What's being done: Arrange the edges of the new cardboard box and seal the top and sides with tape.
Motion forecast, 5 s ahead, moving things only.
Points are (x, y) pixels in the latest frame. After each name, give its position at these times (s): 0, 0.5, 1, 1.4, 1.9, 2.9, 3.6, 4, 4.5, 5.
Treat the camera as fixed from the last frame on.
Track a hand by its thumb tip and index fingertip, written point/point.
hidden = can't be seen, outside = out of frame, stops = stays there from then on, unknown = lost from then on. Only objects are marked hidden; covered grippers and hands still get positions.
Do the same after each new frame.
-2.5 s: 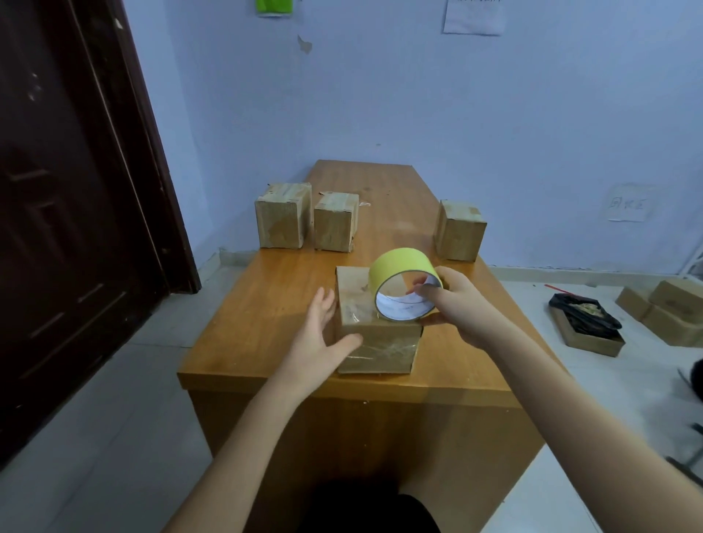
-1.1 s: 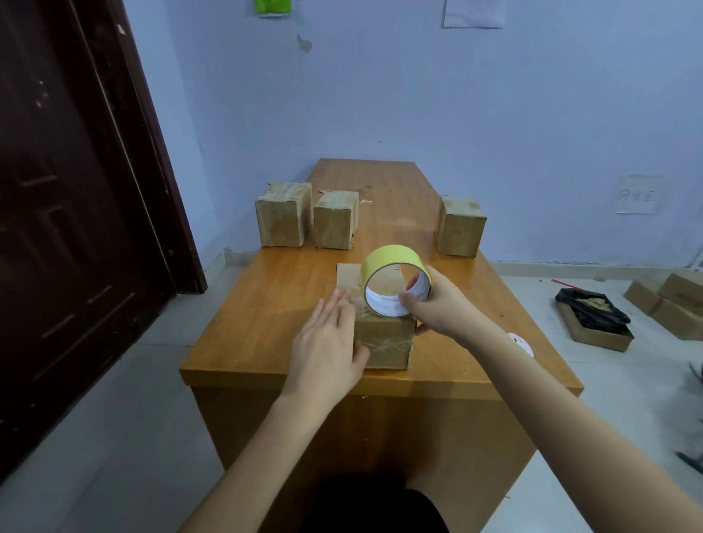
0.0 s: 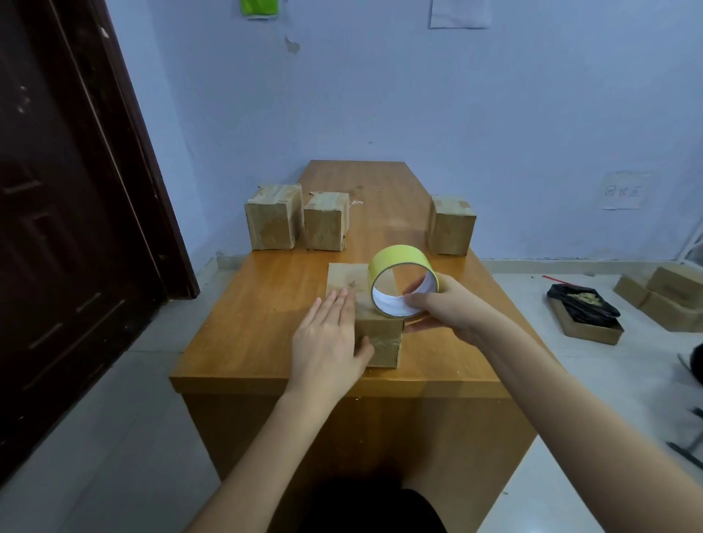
yellow tape roll: (402, 281) (418, 279) (459, 309) (439, 328) (440, 323) (459, 334) (448, 335) stops
small pink oval cutter: (514, 344) (514, 344) (514, 344) (514, 344) (514, 344) hidden (511, 335) (511, 313) (461, 296) (454, 306)
left hand: (373, 329)/(355, 282) (383, 328)/(357, 279) (388, 327)/(363, 278) (391, 325)/(361, 288) (407, 321)/(404, 276) (413, 329)/(406, 274) (419, 321)/(409, 307) (427, 321)/(408, 319) (415, 332)/(410, 305) (410, 326)/(404, 282)
right hand: (400, 300)/(400, 293) (418, 296)/(415, 293) (468, 319)/(463, 316) (444, 335)/(439, 335) (428, 332)/(454, 301) (419, 306)/(419, 308) (500, 327)/(523, 340) (499, 313)/(510, 318) (450, 294)/(444, 293) (435, 296)/(445, 316)

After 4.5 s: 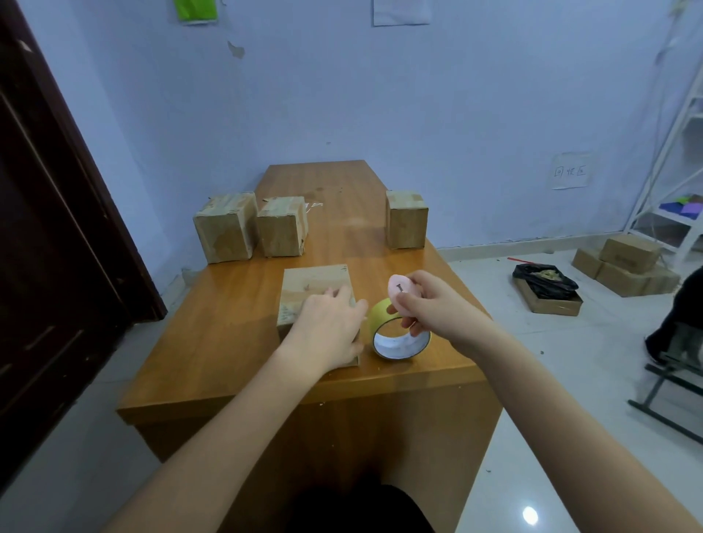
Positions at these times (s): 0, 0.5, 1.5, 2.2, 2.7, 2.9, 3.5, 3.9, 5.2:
small pink oval cutter: (401, 290) (395, 301) (361, 302) (363, 314) (367, 329) (389, 311) (461, 302) (454, 321) hidden
left hand: (369, 329)/(362, 303) (362, 324)/(354, 282) (358, 334)/(354, 280) (352, 332)/(352, 280) (356, 328)/(352, 276) (356, 330)/(351, 277) stops
right hand: (397, 289)/(392, 287) (382, 292)/(395, 310) (373, 284)/(370, 290) (377, 294)/(372, 298) (380, 312)/(373, 318) (396, 289)/(394, 300) (461, 300)/(469, 294) (465, 316)/(470, 324) (350, 307)/(364, 320)

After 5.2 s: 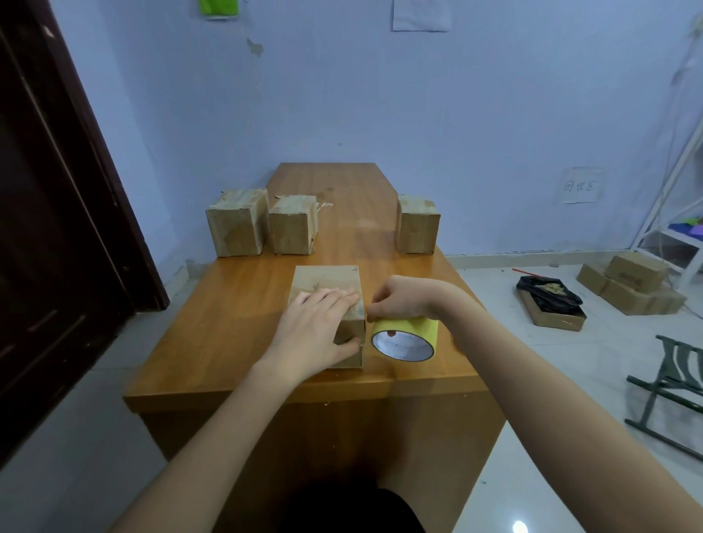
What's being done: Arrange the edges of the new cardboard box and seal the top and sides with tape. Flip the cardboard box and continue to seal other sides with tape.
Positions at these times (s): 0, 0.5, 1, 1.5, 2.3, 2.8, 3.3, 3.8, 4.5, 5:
brown cardboard box: (327, 315) (327, 315) (326, 315) (326, 317) (330, 305) (342, 316) (317, 301) (325, 327) (309, 331) (329, 332)
yellow tape roll: (404, 334) (433, 317) (436, 327) (420, 343) stops
left hand: (365, 332)/(362, 283) (367, 333)/(364, 284) (369, 330)/(365, 277) (301, 288)/(286, 265) (334, 296)/(308, 263) (330, 296)/(302, 278) (352, 296)/(326, 260) (379, 344)/(356, 299) (259, 307)/(282, 284) (325, 304)/(323, 279)
right hand: (361, 309)/(374, 322) (387, 293)/(400, 300) (388, 322)/(391, 304) (367, 294)/(377, 274) (359, 291)/(360, 284) (363, 294)/(365, 289) (359, 296)/(350, 318) (369, 276)/(367, 269) (331, 306)/(336, 294) (358, 328)/(357, 309)

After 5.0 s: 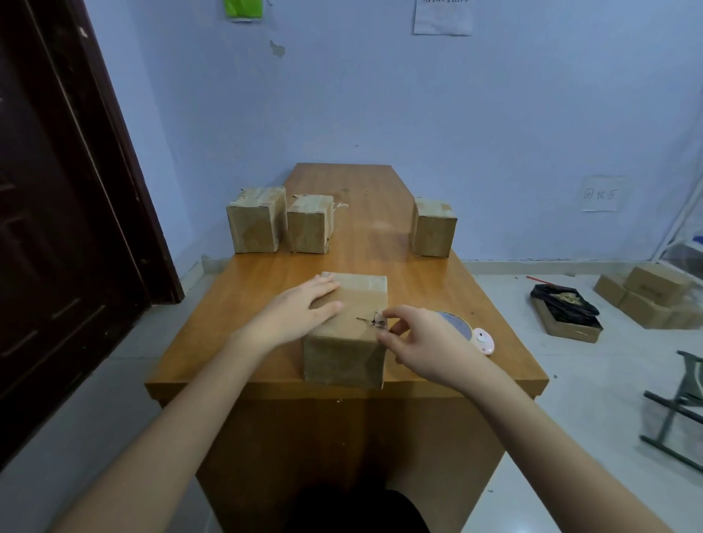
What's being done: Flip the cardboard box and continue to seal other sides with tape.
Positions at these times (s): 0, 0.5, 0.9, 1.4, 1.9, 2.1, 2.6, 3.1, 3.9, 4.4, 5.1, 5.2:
yellow tape roll: (450, 331) (450, 331) (450, 331) (450, 331) (450, 331) (442, 338) (451, 325) (457, 310) (433, 296) (408, 295) (424, 296) (422, 294)
left hand: (342, 302)/(341, 278) (371, 332)/(375, 297) (366, 345)/(368, 316) (367, 345)/(366, 320) (371, 343)/(371, 318) (371, 343)/(373, 318) (409, 310)/(397, 267) (391, 279)/(403, 284) (371, 300)/(383, 291) (364, 279)/(358, 288) (324, 261)/(322, 278) (324, 275)/(320, 298)
right hand: (375, 327)/(374, 309) (407, 335)/(371, 310) (395, 338)/(362, 313) (395, 345)/(363, 308) (412, 329)/(407, 288) (426, 358)/(449, 303) (441, 356)/(450, 289) (448, 315)/(444, 269) (433, 286)/(423, 275) (404, 282)/(413, 278) (410, 273)/(445, 285) (409, 269)/(444, 288)

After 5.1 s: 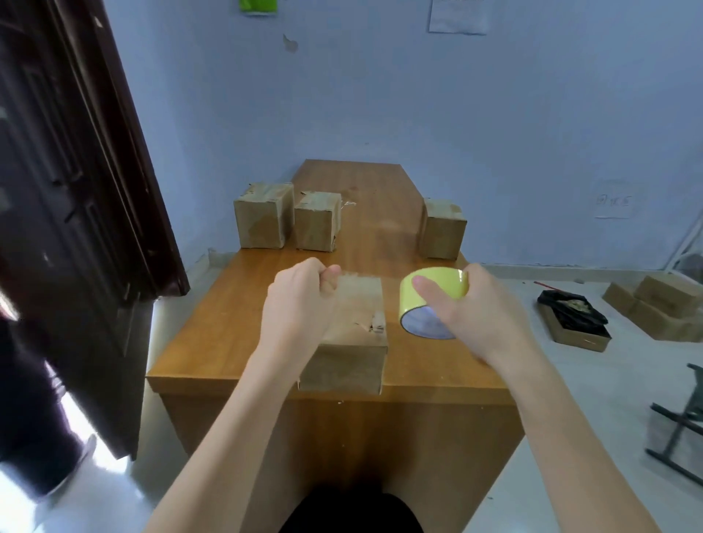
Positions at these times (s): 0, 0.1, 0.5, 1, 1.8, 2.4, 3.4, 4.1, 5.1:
yellow tape roll: (434, 302) (432, 301) (422, 316) (420, 316) (414, 321) (416, 323) (412, 327) (412, 328) (414, 318)
left hand: (330, 260)/(327, 277) (330, 275)/(325, 298) (343, 287)/(327, 306) (347, 292)/(330, 306) (349, 296)/(325, 275) (362, 322)/(352, 288) (402, 356)/(377, 295) (394, 359)/(349, 279) (394, 346)/(372, 275)
right hand: (418, 276)/(453, 290) (417, 272)/(453, 292) (394, 296)/(426, 295) (395, 299)/(428, 298) (380, 303)/(414, 299) (379, 304)/(416, 301) (376, 305)/(414, 302) (377, 309)/(410, 307) (413, 318)/(423, 296)

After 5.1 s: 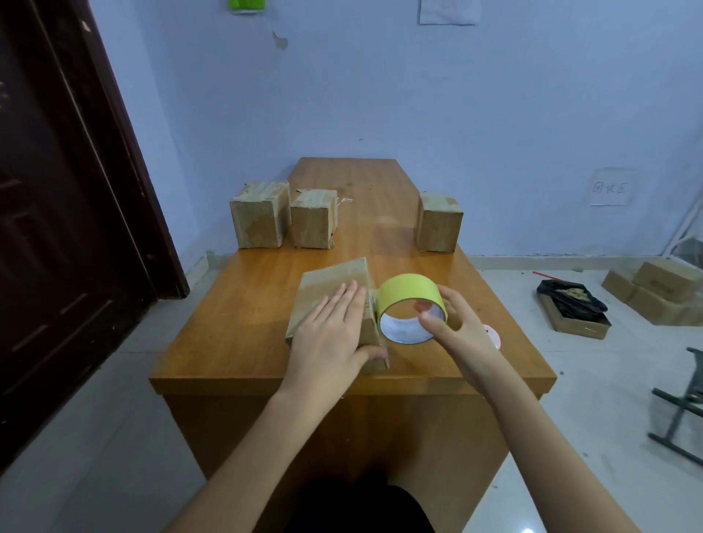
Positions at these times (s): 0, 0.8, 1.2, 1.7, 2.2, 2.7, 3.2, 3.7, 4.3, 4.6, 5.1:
brown cardboard box: (336, 316) (346, 310) (353, 317) (351, 319) (354, 319) (355, 319) (349, 317) (351, 315) (346, 316) (353, 313) (351, 310)
yellow tape roll: (411, 309) (409, 294) (377, 267) (377, 271) (395, 272) (410, 276) (416, 293) (416, 299) (413, 303) (414, 284) (410, 296)
left hand: (393, 339)/(368, 268) (380, 319)/(345, 255) (368, 301)/(344, 252) (370, 321)/(340, 272) (374, 321)/(342, 276) (375, 321)/(343, 270) (401, 317)/(380, 259) (398, 328)/(365, 261) (400, 320)/(379, 263) (398, 309)/(375, 256) (377, 294)/(351, 251)
right hand: (411, 310)/(421, 288) (403, 315)/(401, 303) (392, 269)/(390, 270) (392, 282)/(390, 262) (400, 282)/(398, 278) (403, 291)/(404, 290) (407, 308)/(409, 308) (404, 316)/(408, 309) (396, 315)/(394, 317) (387, 289)/(383, 306) (403, 310)/(402, 308)

